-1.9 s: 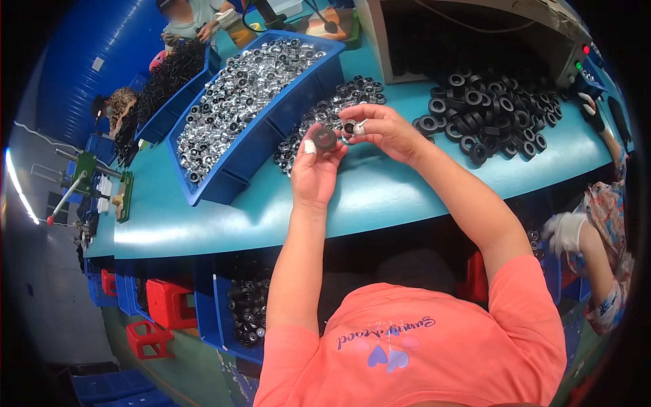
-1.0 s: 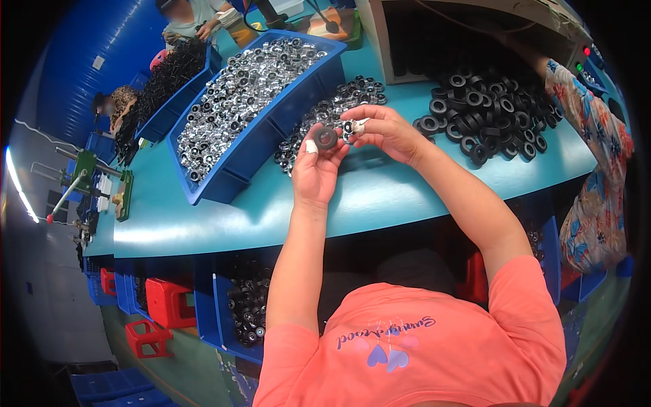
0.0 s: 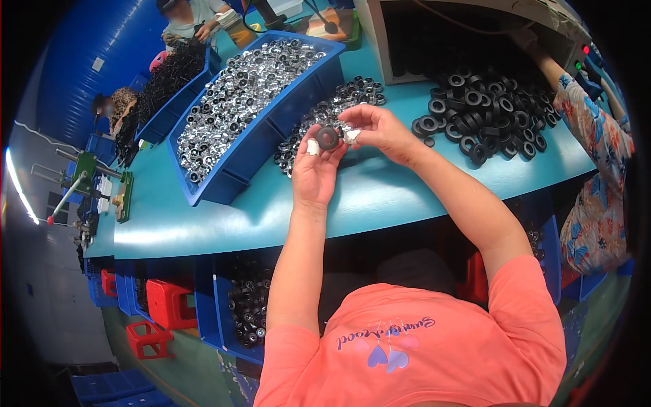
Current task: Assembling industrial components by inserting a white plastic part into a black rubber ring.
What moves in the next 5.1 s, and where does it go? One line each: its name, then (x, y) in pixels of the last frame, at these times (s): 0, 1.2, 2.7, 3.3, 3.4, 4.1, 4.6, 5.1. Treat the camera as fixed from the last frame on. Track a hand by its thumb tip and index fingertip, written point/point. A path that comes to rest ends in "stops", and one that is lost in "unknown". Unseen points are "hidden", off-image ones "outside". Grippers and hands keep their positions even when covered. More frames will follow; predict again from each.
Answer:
black rubber ring: (327, 138) (329, 143) (330, 143) (333, 144) (338, 145) (347, 150) (341, 147) (339, 148)
silver plastic hub: (345, 129) (337, 146) hidden (333, 144) (336, 146) stops
left hand: (312, 141)/(316, 126) (332, 140)/(334, 131) (331, 141)/(332, 129) (351, 150)/(339, 127) (351, 152)/(341, 130) stops
right hand: (349, 138)/(339, 121) (345, 149)/(334, 136) (344, 147)/(332, 136) (346, 139)/(335, 138) (342, 148)/(336, 142) (346, 150)/(346, 144) (347, 145)/(339, 144) (347, 142)/(337, 142)

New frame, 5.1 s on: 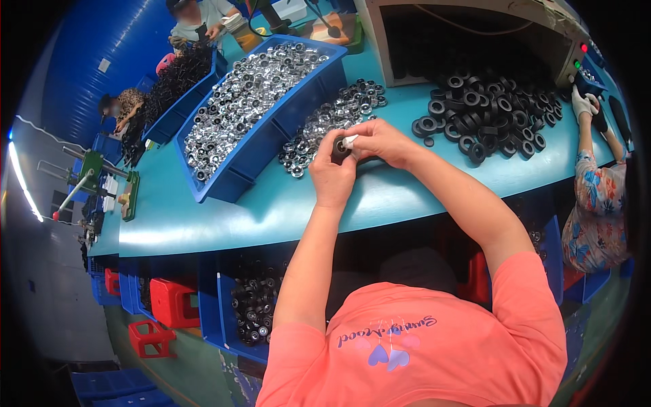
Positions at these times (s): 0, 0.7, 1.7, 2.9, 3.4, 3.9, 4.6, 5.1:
black rubber ring: (342, 148) (275, 234) hidden hidden hidden hidden hidden hidden
silver plastic hub: (342, 147) (276, 234) hidden hidden hidden hidden hidden hidden
black rubber ring: hidden hidden (344, 137) (335, 137) stops
silver plastic hub: hidden hidden hidden (354, 113) (348, 120) (349, 115) (340, 132) hidden
left hand: (355, 151)/(346, 134) (291, 234)/(279, 215) (328, 127)/(347, 118) (316, 132)/(334, 119) (314, 130)/(330, 118) (314, 131)/(328, 119) (323, 131)/(333, 120) (331, 132)/(335, 119)
right hand: (349, 141)/(340, 142) (363, 125)/(357, 122) (361, 135)/(356, 125) (360, 120)/(346, 107) (353, 129)/(345, 114) (353, 122)/(340, 112) (346, 136)/(338, 128) (343, 136)/(338, 125)

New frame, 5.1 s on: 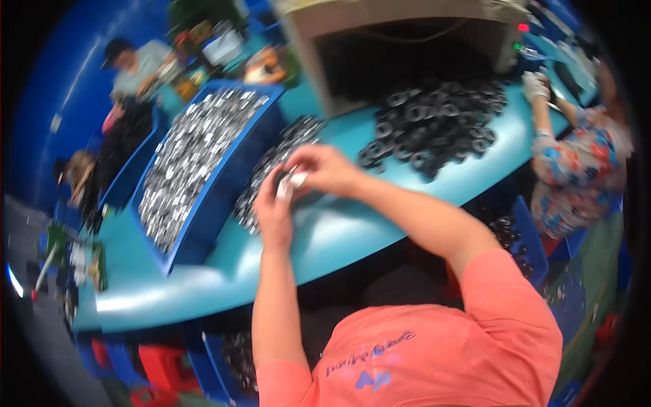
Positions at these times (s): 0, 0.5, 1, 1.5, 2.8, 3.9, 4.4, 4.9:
left hand: (280, 181)/(281, 166) (280, 185)/(279, 172) (278, 183)/(277, 171) (285, 181)/(282, 170) (296, 184)/(275, 160) (298, 184)/(281, 167) (296, 191)/(281, 171) (301, 185)/(283, 171)
right hand: (293, 182)/(286, 172) (292, 185)/(282, 181) (289, 186)/(283, 184) (294, 182)/(281, 179) (293, 178)/(281, 170) (298, 171)/(282, 167) (296, 180)/(287, 174) (301, 158)/(292, 156)

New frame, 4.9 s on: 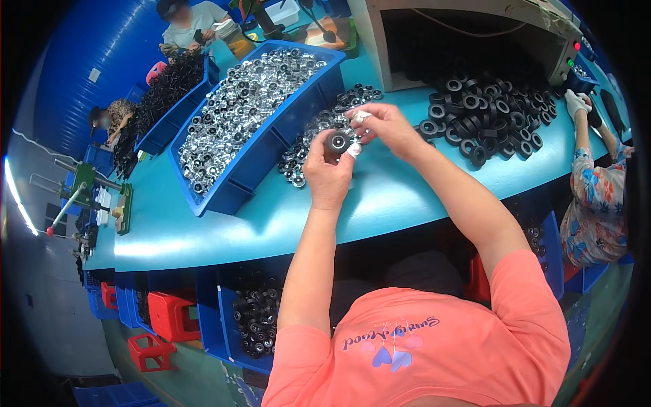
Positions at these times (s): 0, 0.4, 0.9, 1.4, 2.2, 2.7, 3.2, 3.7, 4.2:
black rubber ring: (338, 142) (329, 151) (328, 146) (275, 240) hidden hidden hidden hidden hidden
black rubber ring: hidden hidden hidden hidden hidden (445, 43) (383, 84) (347, 146) (346, 147)
left hand: (352, 147)/(337, 131) (305, 138)/(342, 137) (307, 139)/(338, 134) (268, 235)/(277, 218) (352, 194)/(354, 179) (363, 157)/(367, 147) (362, 153)/(349, 128) (363, 152)/(346, 134) (364, 154)/(347, 135)
right hand: (356, 121)/(347, 119) (375, 116)/(366, 106) (365, 123)/(358, 112) (388, 106)/(385, 98) (401, 72)/(394, 55) (433, 51)/(439, 41) (382, 94)/(381, 95) (364, 113)/(363, 114) (374, 142)/(368, 129)

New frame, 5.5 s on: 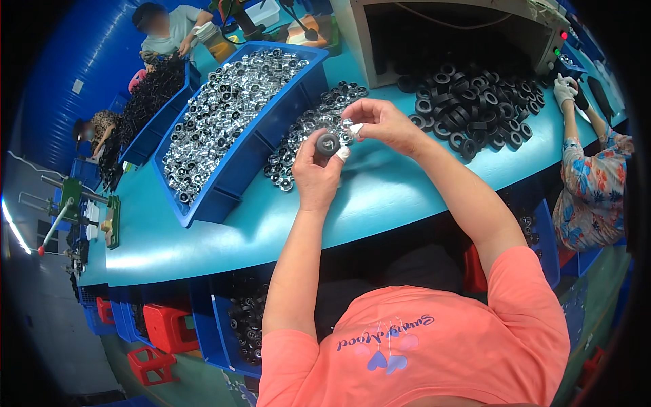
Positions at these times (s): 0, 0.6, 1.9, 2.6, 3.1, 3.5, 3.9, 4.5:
silver plastic hub: (346, 125) (339, 144) (337, 140) (330, 150) (331, 150) (330, 145) (330, 140) (330, 151)
left hand: (342, 150)/(327, 132) (343, 156)/(331, 133) (340, 152)/(330, 126) (331, 147)/(324, 128) stops
right hand: (353, 133)/(343, 120) (347, 154)/(335, 139) (344, 149)/(338, 135) (339, 153)/(324, 143) (340, 151)/(325, 140) (335, 155)/(323, 140) (339, 142)/(327, 129) (340, 152)/(324, 138)

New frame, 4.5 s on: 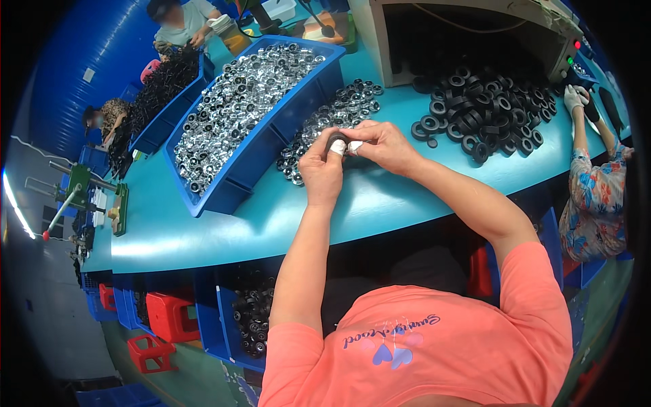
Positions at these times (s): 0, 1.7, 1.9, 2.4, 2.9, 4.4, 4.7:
black rubber ring: (338, 143) (349, 141) (349, 142) (246, 317) hidden hidden hidden
silver plastic hub: (344, 148) (350, 140) (349, 142) (249, 323) hidden hidden hidden
left hand: (341, 141)/(339, 128) (362, 151)/(349, 127) (364, 151)/(350, 127) (242, 321)/(237, 303) (339, 194)/(345, 177) (370, 152)/(358, 121) (366, 146)/(353, 120)
right hand: (354, 149)/(338, 134) (358, 126)/(348, 133) (358, 127)/(348, 133) (409, 79)/(408, 77) (402, 57)/(398, 41) (357, 140)/(348, 119) (375, 99)/(364, 89)

